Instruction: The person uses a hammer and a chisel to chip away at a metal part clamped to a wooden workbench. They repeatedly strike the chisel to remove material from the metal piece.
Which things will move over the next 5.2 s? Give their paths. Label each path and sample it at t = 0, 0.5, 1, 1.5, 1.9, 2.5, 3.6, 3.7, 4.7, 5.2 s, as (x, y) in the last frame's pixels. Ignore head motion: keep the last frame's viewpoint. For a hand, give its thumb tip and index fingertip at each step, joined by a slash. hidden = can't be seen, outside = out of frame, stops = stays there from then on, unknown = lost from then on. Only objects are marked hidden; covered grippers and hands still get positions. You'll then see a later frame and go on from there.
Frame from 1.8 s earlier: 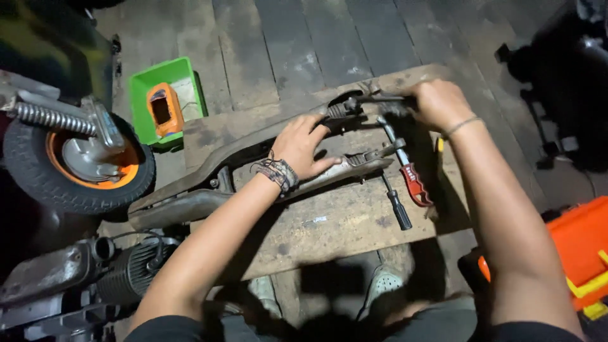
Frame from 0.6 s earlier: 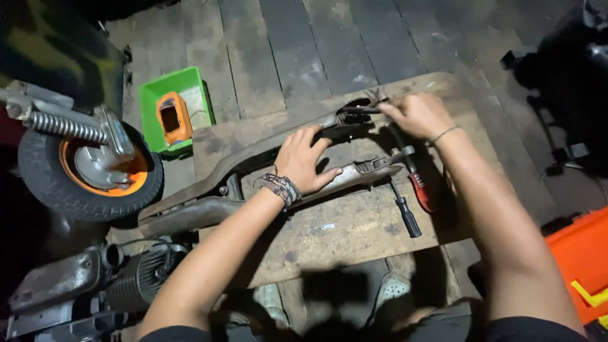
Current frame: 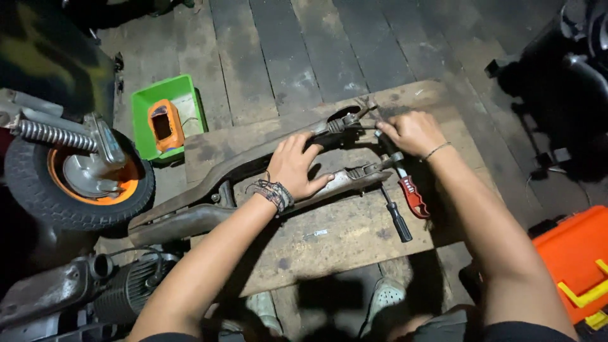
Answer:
metal scraper with dark blade: (372, 126) (374, 116) (360, 127) (367, 123) (372, 123) (374, 122) (380, 123) (368, 123) (397, 88) (365, 109)
left hand: (329, 177)/(320, 148) (328, 178)/(319, 148) (327, 177)/(317, 148) (328, 176)/(317, 149) (328, 177)/(318, 150) (329, 177)/(319, 150) (328, 175)/(316, 152) (327, 175)/(315, 152) (329, 174)/(315, 153) (327, 176)/(312, 157)
right hand: (382, 126)/(396, 135) (383, 118)/(399, 121) (367, 130)/(381, 125) (376, 125)/(389, 123) (383, 124)/(397, 122) (383, 121)/(399, 119) (386, 127)/(400, 123) (376, 127)/(390, 123) (401, 99)/(415, 114) (386, 122)/(392, 130)

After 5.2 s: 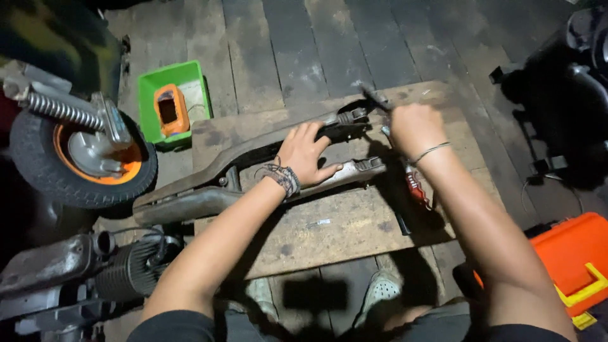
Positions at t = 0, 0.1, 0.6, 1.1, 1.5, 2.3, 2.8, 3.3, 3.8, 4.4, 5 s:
metal scraper with dark blade: (379, 103) (384, 103) (374, 104) (381, 147) (386, 152) (394, 134) (391, 153) (396, 156) (399, 154) (408, 157) (401, 152)
gray metal motorcycle swingarm: (263, 166) (260, 168) (250, 173) (264, 174) (267, 179) stops
left hand: (338, 166)/(324, 146) (337, 168)/(323, 146) (336, 169)/(322, 146) (326, 166)/(317, 139) (294, 206)/(289, 178) (309, 203)/(327, 170) (323, 211)/(349, 190) (326, 210)/(345, 189) (322, 212)/(344, 189) (320, 212)/(343, 188) (325, 210)/(339, 187)
right hand: (399, 116)/(403, 126) (405, 117)/(409, 124) (393, 124)/(394, 129) (388, 165)/(402, 156) (400, 167)/(406, 157) (403, 155)/(412, 140) (406, 163)/(410, 154) (416, 156)/(418, 145) (421, 153)/(427, 153) (435, 161)/(435, 158) (426, 157)/(421, 141)

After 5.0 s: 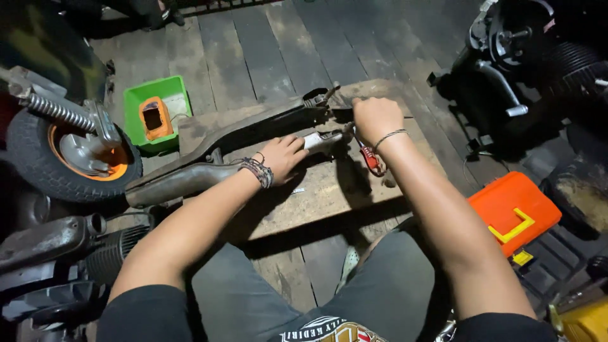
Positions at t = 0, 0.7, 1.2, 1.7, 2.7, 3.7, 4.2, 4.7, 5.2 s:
metal scraper with dark blade: (347, 115) (338, 122) (324, 93) (323, 98) (219, 116) (243, 165) (381, 111) (327, 136) (322, 149)
left hand: (293, 173)/(304, 151) (301, 168)/(310, 146) (284, 150)/(279, 113) (276, 149)/(261, 118) (162, 158)/(156, 156) (161, 158)/(155, 149) (231, 140)/(227, 126) (293, 169)/(284, 131) (288, 168)/(280, 149)
right hand: (364, 114)/(360, 106) (350, 120)/(356, 125) (338, 103)/(337, 91) (335, 101)/(339, 99) (234, 119)/(239, 120) (255, 161)/(252, 157) (399, 115)/(398, 111) (342, 150)/(343, 135) (342, 163)/(342, 159)

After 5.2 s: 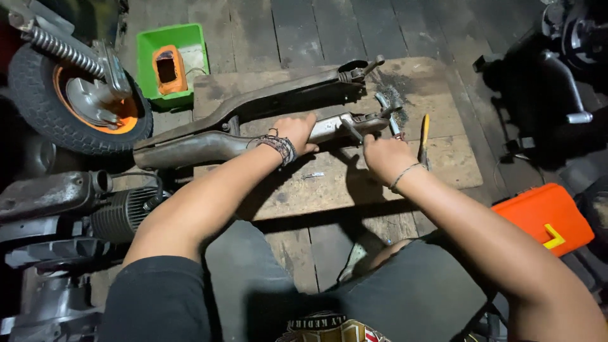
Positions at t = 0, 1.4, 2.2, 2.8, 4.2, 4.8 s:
metal scraper with dark blade: (355, 133) (352, 126) (345, 125) (356, 116) (340, 134) (360, 125)
right hand: (376, 151)/(375, 146) (369, 148)/(371, 145) (347, 148)/(353, 151) (353, 132)/(364, 137) (347, 165)/(353, 162) (365, 154)/(375, 150)

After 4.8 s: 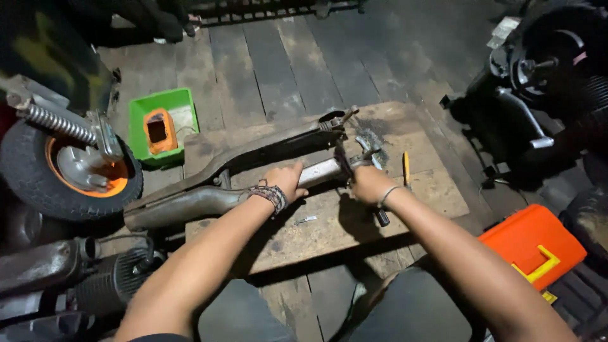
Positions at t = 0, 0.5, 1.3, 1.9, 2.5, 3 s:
metal scraper with dark blade: (345, 164) (331, 152) (308, 163) (316, 169) (360, 152) (357, 169)
gray metal motorcycle swingarm: (249, 175) (254, 164) (257, 172) (259, 180) (247, 183) (271, 179)
left hand: (303, 191)/(296, 173) (301, 193)/(294, 172) (306, 197)/(286, 186) (307, 209)/(293, 194) (299, 214)/(288, 190) (291, 217)/(277, 197)
right hand: (352, 191)/(362, 186) (339, 172)/(344, 177) (319, 170)/(328, 168) (327, 175)/(334, 176) (368, 172)/(372, 174) (367, 180)/(375, 159)

